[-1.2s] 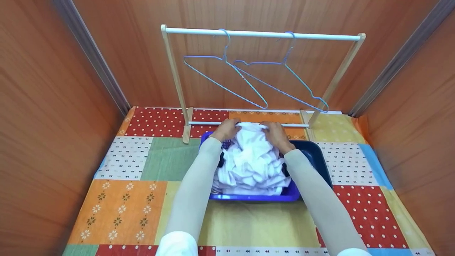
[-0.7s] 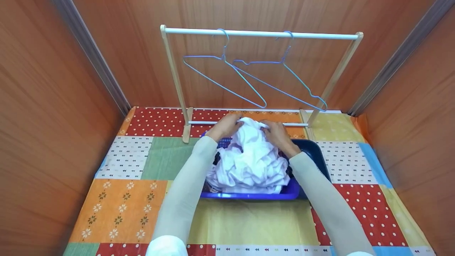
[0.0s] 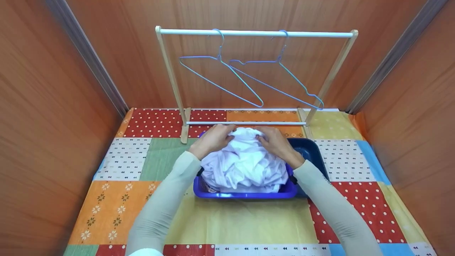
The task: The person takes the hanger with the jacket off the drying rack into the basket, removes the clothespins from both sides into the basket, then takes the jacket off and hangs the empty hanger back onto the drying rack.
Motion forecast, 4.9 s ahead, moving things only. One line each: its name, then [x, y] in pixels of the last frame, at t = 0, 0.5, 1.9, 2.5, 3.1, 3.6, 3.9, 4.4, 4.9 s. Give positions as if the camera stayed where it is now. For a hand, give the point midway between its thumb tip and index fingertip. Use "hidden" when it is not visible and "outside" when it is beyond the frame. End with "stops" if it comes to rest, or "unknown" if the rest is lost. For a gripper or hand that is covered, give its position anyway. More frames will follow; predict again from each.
left hand: [233, 136] [222, 147] [233, 175] [232, 166] [229, 135] [231, 124] [230, 125] [231, 129] [230, 129]
right hand: [251, 133] [244, 149] unknown

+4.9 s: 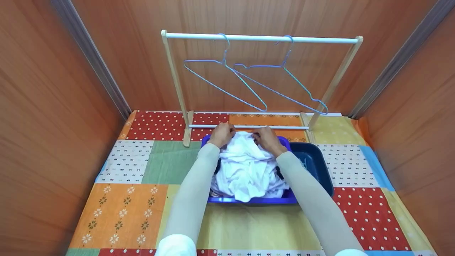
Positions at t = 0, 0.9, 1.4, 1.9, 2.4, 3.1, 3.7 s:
left hand: [233, 133] [239, 132] [238, 156] [237, 173] [236, 174] [236, 174] [236, 157]
right hand: [249, 135] [253, 134] [250, 153] [244, 169] [242, 170] [242, 170] [245, 161]

